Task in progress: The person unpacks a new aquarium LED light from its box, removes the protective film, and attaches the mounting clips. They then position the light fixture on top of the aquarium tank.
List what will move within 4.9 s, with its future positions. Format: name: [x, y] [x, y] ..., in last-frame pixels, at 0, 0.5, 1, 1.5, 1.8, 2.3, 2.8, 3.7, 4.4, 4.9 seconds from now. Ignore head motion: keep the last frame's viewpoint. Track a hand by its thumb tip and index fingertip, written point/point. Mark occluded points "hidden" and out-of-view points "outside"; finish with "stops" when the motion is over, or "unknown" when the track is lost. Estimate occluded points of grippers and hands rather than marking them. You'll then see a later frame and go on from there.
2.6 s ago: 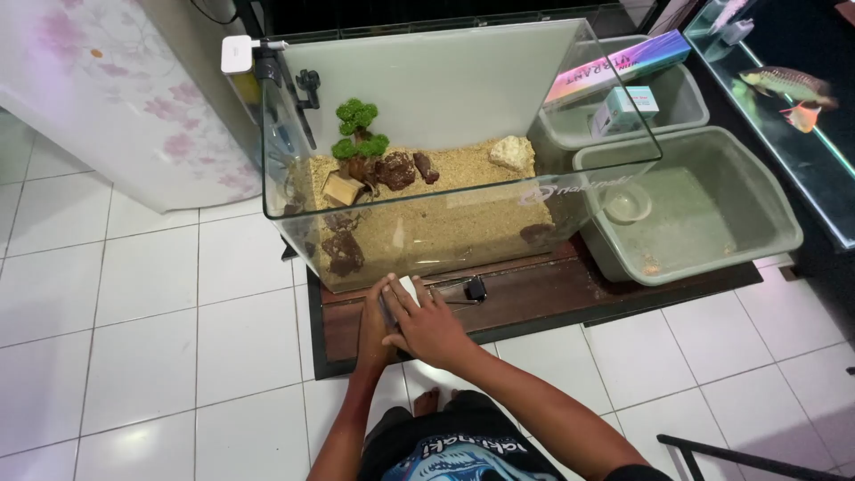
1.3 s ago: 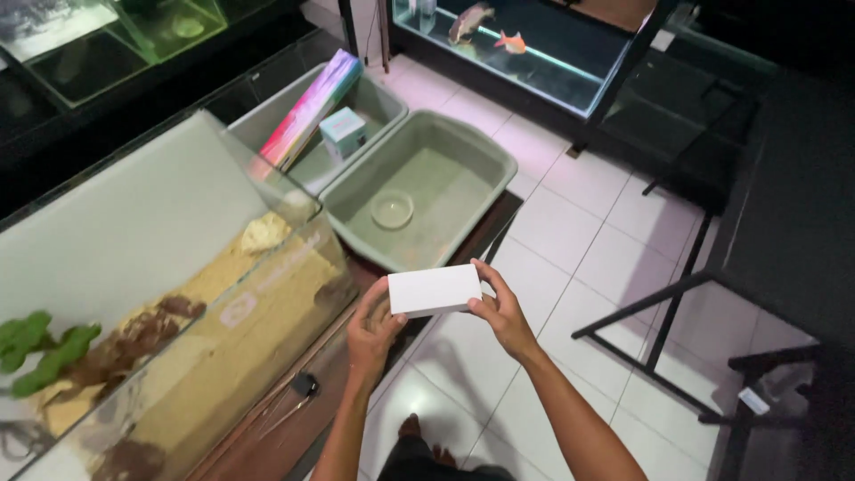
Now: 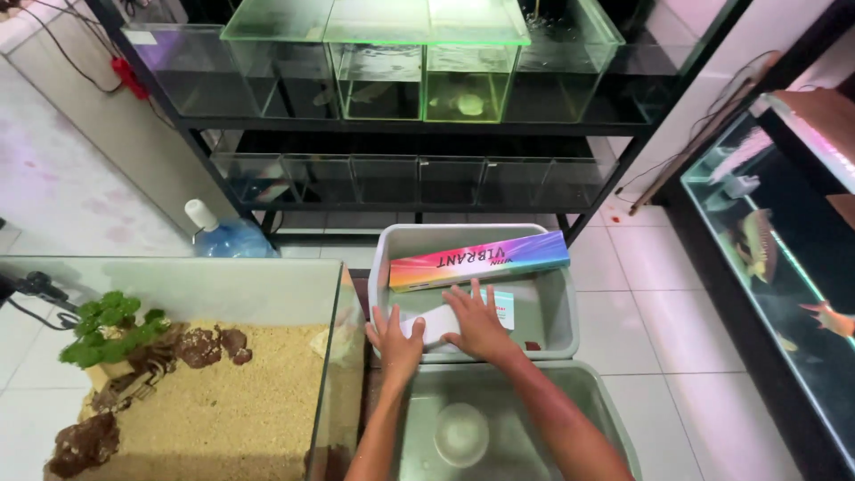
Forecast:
small white box: [434, 325] [434, 305] [429, 310] stops
long rainbow VIBRANT box: [478, 261] [475, 257] [493, 250] [535, 302] [554, 386] outside outside outside outside outside
left hand: [423, 321]/[396, 308] [438, 300]/[428, 289] [424, 293]/[395, 287] [420, 301]/[398, 293] [404, 349]/[409, 338] outside outside outside outside outside
right hand: [444, 337]/[444, 296] [522, 255]/[549, 268] [535, 238]/[562, 243] [627, 313]/[661, 309] [669, 424]/[688, 422] outside outside outside outside outside

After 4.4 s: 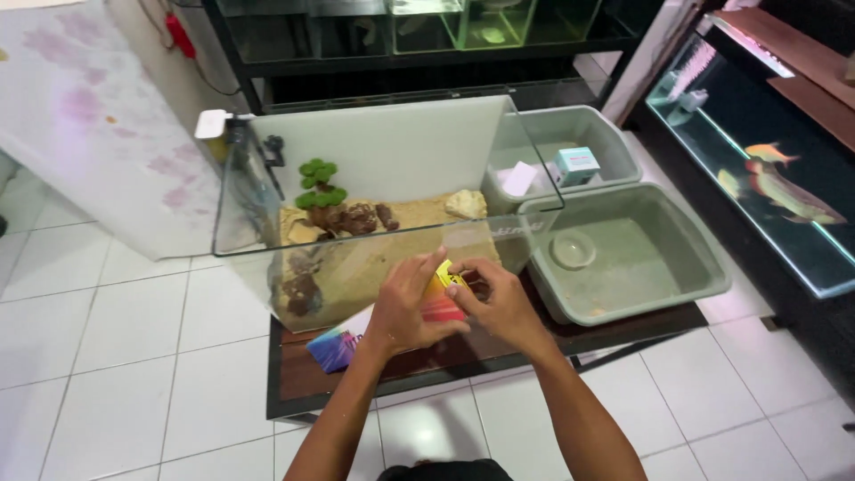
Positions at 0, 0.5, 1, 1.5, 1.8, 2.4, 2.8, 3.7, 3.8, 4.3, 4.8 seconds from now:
long rainbow VIBRANT box: [381, 321] [397, 326] [392, 326] [388, 330] [390, 331] [388, 332] [380, 331] [371, 334] [371, 333] [388, 343] [392, 340]
black LED light bar: hidden hidden hidden hidden hidden [458, 316] [447, 309] [435, 307] [436, 307] [485, 338] [496, 331]
left hand: [469, 331]/[445, 249] [484, 323]/[467, 296] [479, 325]/[459, 301] [482, 335]/[470, 316] [484, 337]/[477, 312] [473, 341]/[454, 284] [466, 340]/[433, 276] [459, 339]/[413, 293] [459, 335]/[417, 290] [490, 357]/[476, 310] [484, 358]/[481, 303]
right hand: [452, 290]/[453, 270] [469, 303]/[467, 280] [467, 306]/[466, 279] [473, 329]/[463, 281] [486, 330]/[472, 290] [489, 306]/[502, 270] [461, 328]/[457, 313] [440, 316]/[438, 293] [448, 322]/[441, 298] [476, 355]/[493, 351] [501, 333]/[503, 337]

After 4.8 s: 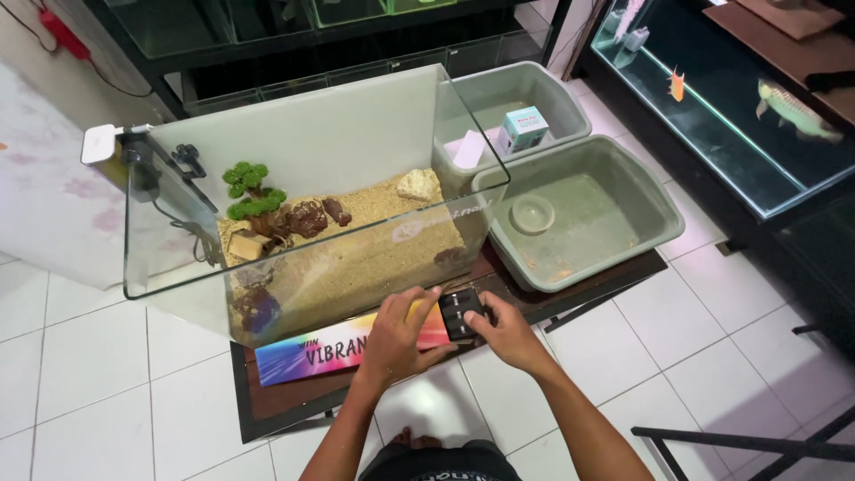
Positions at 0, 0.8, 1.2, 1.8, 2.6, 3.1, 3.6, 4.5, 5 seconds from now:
long rainbow VIBRANT box: [353, 343] [308, 346] [223, 359] [178, 358] [209, 370] [225, 385] [226, 386] [156, 437] [254, 398]
black LED light bar: [461, 313] [455, 316] [429, 325] [419, 312] [405, 297] [401, 309] [389, 320] [412, 300] [433, 277]
left hand: [451, 344]/[439, 290] [350, 340]/[326, 344] [293, 350]/[259, 352] [226, 347]/[208, 356] [224, 360]/[240, 352] [229, 374]/[252, 365] [240, 372]/[251, 370] [167, 422]/[185, 409] [269, 396]/[265, 391]
right hand: [465, 314]/[469, 318] [452, 302]/[445, 289] [449, 307]/[440, 305] [483, 280]/[477, 278] [461, 259]/[464, 249] [456, 269]/[483, 247] [426, 315]/[427, 290] [425, 311]/[395, 277] [430, 290]/[419, 253]

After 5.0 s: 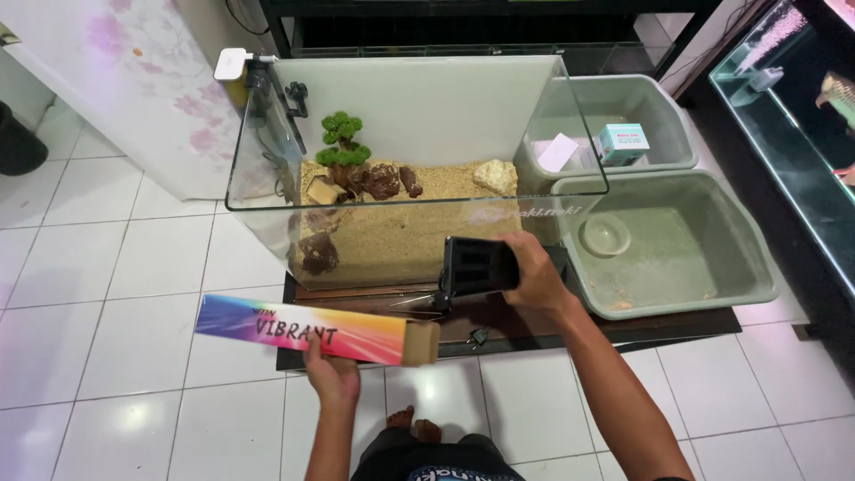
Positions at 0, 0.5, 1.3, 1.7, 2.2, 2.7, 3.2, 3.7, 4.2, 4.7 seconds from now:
long rainbow VIBRANT box: [307, 330] [326, 338] [339, 329] [320, 310] stops
black LED light bar: [501, 266] [477, 282] [468, 279] [453, 285] [467, 228] [371, 192] [413, 267] [425, 330] [372, 344] [338, 388]
left hand: [315, 333]/[311, 328] [339, 341]/[327, 341] [392, 338]/[347, 325] [494, 306]/[464, 261] [498, 212]/[466, 169] [455, 306]/[420, 303] [224, 383]/[240, 345] [185, 342]/[203, 324] [364, 391]/[363, 330] [320, 367]/[342, 346]
right hand: [494, 279]/[494, 239] [473, 291]/[464, 258] [471, 298]/[438, 256] [440, 297]/[414, 283] [444, 262]/[448, 188] [523, 275]/[510, 238] [490, 306]/[492, 286] [481, 350]/[473, 331] [435, 359]/[428, 343] [459, 288]/[451, 272]

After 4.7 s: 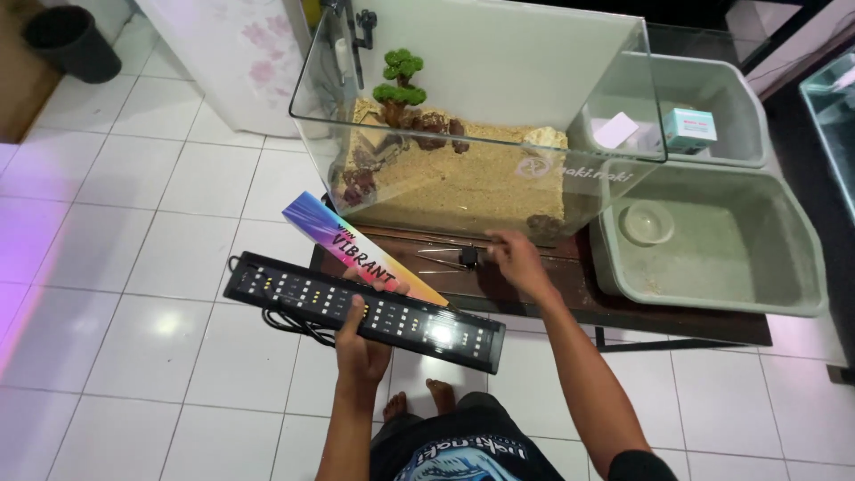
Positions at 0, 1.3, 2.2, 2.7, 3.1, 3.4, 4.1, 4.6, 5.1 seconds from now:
black LED light bar: [363, 313] [367, 309] [345, 294] [338, 281] [337, 276] [334, 274] [326, 269] [333, 280] [331, 259]
black mounting clip with metal rods: [466, 257] [508, 247] [559, 285] [549, 300] [548, 305] [547, 310] [543, 314] [554, 300] [579, 321]
left hand: [350, 290]/[373, 276] [355, 292]/[349, 272] [314, 272]/[317, 267] [309, 262]/[309, 254] [308, 255]/[309, 247] [307, 254]/[305, 246] [307, 251]/[297, 238] [320, 258]/[310, 238] [308, 238]/[299, 226]
right hand: [490, 250]/[485, 234] [501, 244]/[505, 232] [553, 296]/[544, 277] [537, 318]/[535, 305] [537, 325]/[538, 315] [531, 329]/[532, 317] [523, 339]/[526, 334] [534, 321]/[533, 332] [551, 339]/[554, 348]

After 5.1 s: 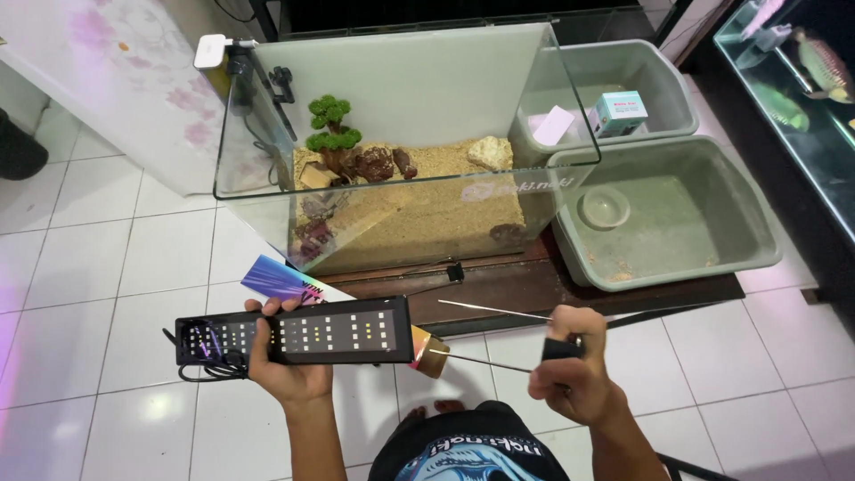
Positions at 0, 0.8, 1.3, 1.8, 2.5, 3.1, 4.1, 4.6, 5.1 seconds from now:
black LED light bar: [294, 334] [309, 331] [315, 327] [324, 336] [320, 334] [311, 326] [294, 326] [308, 332] [310, 332]
black mounting clip with metal rods: [552, 349] [534, 346] [534, 333] [567, 333] [572, 339] [552, 331] [578, 333] [570, 344] [566, 346]
left hand: [264, 320]/[252, 309] [285, 312]/[272, 300] [296, 311]/[283, 297] [299, 321]/[284, 308] [298, 320]/[282, 307] [287, 309]/[270, 297] [267, 313]/[248, 299] [280, 318]/[264, 302] [285, 321]/[266, 303]
right hand: [531, 369]/[535, 379] [521, 363]/[523, 374] [526, 356]/[523, 362] [532, 312]/[567, 291] [552, 305]/[569, 316] [533, 314]/[547, 314] [561, 309]/[580, 313] [557, 316]/[571, 325] [557, 317]/[566, 327]

